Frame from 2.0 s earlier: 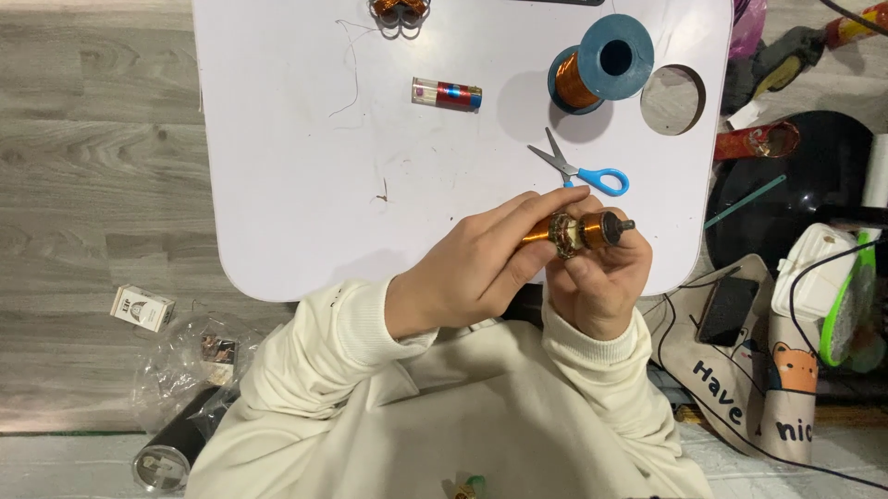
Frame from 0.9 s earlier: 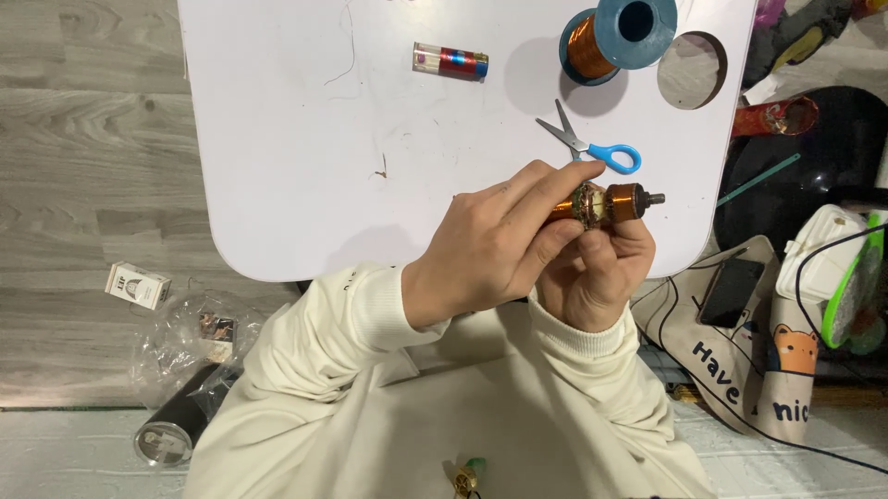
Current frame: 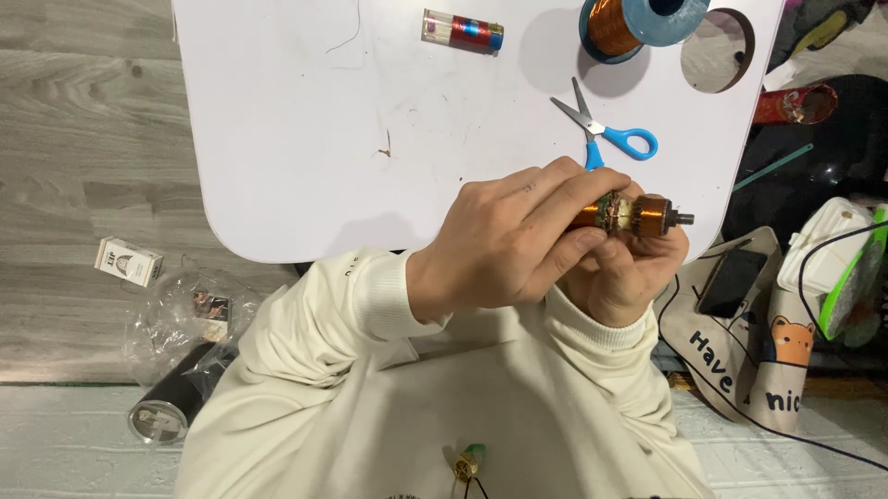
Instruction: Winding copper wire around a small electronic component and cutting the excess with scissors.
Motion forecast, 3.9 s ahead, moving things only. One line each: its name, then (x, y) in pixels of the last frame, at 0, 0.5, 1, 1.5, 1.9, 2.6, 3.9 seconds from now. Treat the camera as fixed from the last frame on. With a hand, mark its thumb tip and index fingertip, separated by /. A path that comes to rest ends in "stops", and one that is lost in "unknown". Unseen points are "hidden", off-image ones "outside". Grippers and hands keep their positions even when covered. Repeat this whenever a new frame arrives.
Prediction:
copper-wound cylindrical coil component: (608, 213) (596, 204) (606, 216) (601, 219) (597, 221) (601, 241) (600, 207)
left hand: (598, 220)/(626, 189) (599, 213)/(595, 172) (611, 229)/(599, 188) (601, 232)/(597, 190) (584, 231)/(593, 195) (588, 261)/(601, 222) (596, 196)/(642, 202)
right hand: (602, 235)/(614, 212) (664, 240)/(680, 231) (626, 217)/(625, 218) (618, 219)/(611, 220) (611, 233)/(607, 224) (620, 252)/(624, 247) (605, 220)/(624, 200)

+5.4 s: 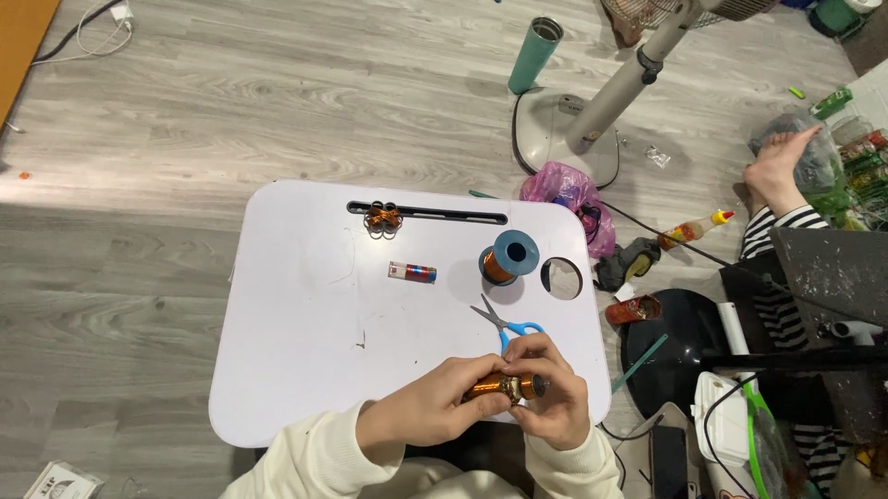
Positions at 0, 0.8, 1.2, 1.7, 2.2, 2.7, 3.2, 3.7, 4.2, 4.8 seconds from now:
copper-wound cylindrical coil component: (505, 387) (514, 394) (514, 394) (517, 387) (507, 394) (501, 400) (502, 404) (504, 406) (506, 406) (504, 422)
left hand: (508, 398)/(517, 391) (510, 403)/(516, 380) (504, 400)/(514, 383) (514, 392)/(518, 369) (498, 390)/(508, 375) (488, 399)/(494, 389) (492, 404)/(496, 393) (492, 400)/(499, 396) (498, 401)/(509, 389) (496, 405)/(496, 429)
right hand: (509, 406)/(505, 369) (521, 422)/(523, 380) (521, 421)/(521, 381) (518, 417)/(523, 377) (504, 405)/(513, 384) (501, 404)/(508, 388) (501, 409)/(506, 390) (507, 408)/(508, 391) (512, 418)/(514, 398) (509, 429)/(510, 413)

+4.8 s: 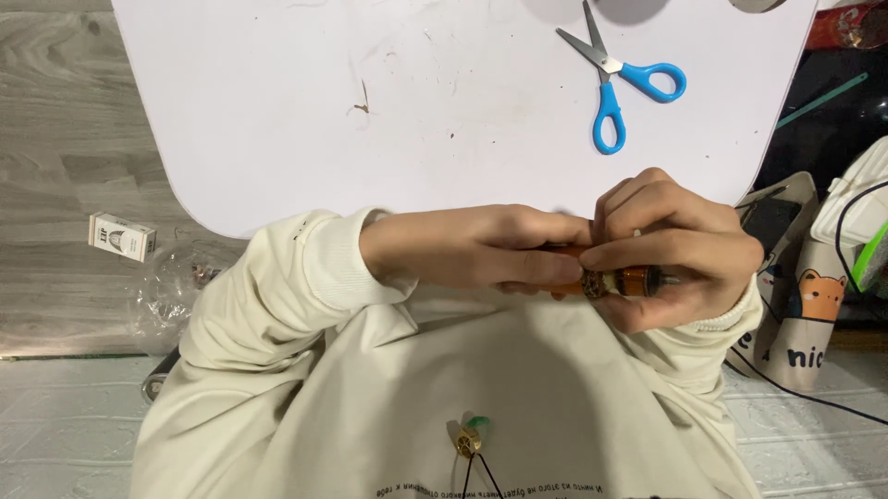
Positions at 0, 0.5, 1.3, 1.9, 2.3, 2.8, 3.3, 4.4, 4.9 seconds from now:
copper-wound cylindrical coil component: (584, 277) (595, 232) (599, 203) (597, 194) (592, 189) (575, 169) (553, 165) (580, 180) (576, 185)
left hand: (579, 271)/(569, 291) (597, 242)/(607, 224) (592, 222)/(614, 183) (577, 204)/(607, 173) (577, 202)/(601, 155) (564, 190)/(580, 148) (541, 189)/(557, 145) (551, 192)/(585, 159) (548, 184)/(597, 165)
right hand: (587, 272)/(595, 256) (585, 253)/(595, 198) (592, 220)/(636, 143) (604, 225)/(627, 222) (601, 214)/(618, 210) (597, 194)/(596, 198) (577, 189)/(585, 194) (593, 199)/(609, 197) (599, 197)/(620, 184)

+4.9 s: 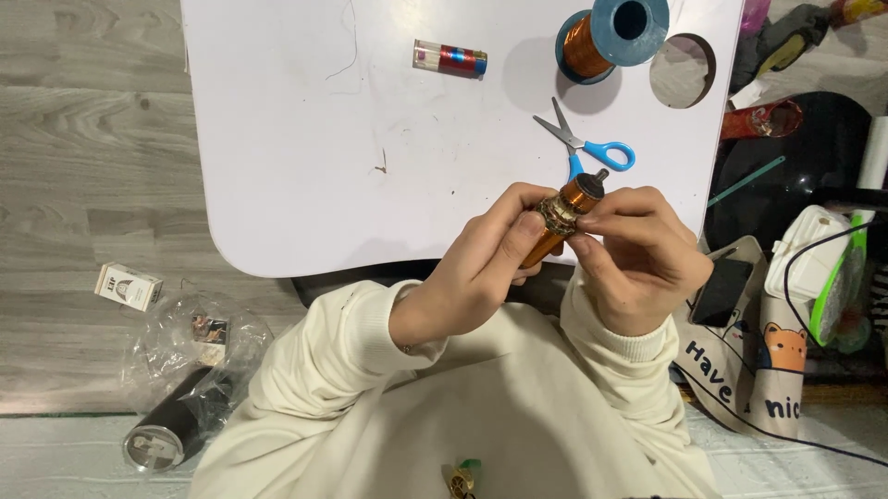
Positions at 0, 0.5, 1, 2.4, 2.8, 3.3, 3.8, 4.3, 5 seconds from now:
copper-wound cylindrical coil component: (555, 220) (553, 220) (555, 222) (555, 245) (544, 253) (551, 254) (562, 255) (562, 251) (555, 260)
left hand: (535, 217)/(570, 206) (533, 213)/(570, 201) (535, 215)/(572, 204) (557, 272)/(587, 229) (559, 290)/(579, 238) (572, 282)/(581, 252) (553, 275)/(583, 250) (553, 270)/(585, 244) (542, 266)/(573, 263)
right hand: (573, 230)/(587, 221) (566, 229)/(583, 216) (577, 225)/(589, 215) (584, 252)/(603, 205) (562, 272)/(581, 269) (563, 282)/(588, 267) (580, 274)/(595, 272) (581, 274)/(592, 271) (583, 279)/(596, 279)

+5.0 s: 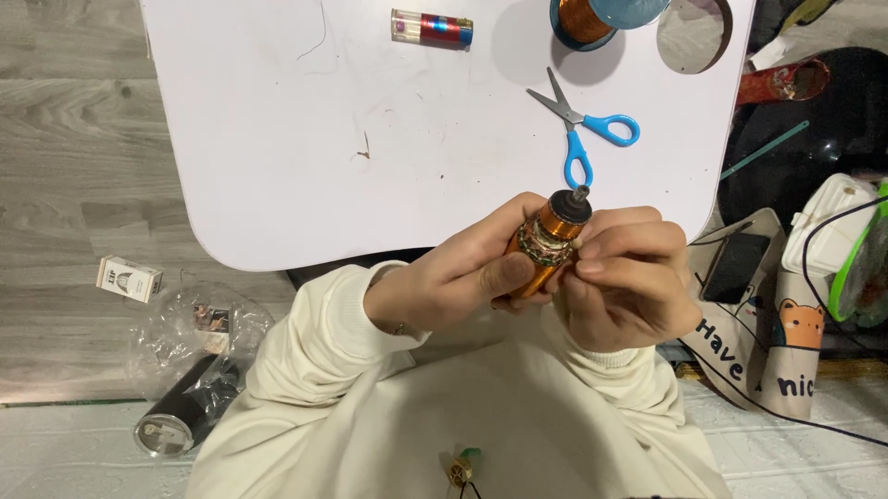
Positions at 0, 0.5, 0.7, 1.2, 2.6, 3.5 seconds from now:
left hand: (524, 259)/(564, 252) (535, 246)/(580, 255) (535, 246)/(574, 259) (538, 250)/(580, 260) (546, 241)/(562, 266) (539, 229)/(581, 266)
right hand: (573, 269)/(588, 269) (569, 266)/(591, 251) (574, 253)/(597, 242) (576, 256)/(591, 255) (569, 253)/(586, 269) (612, 267)/(599, 269)

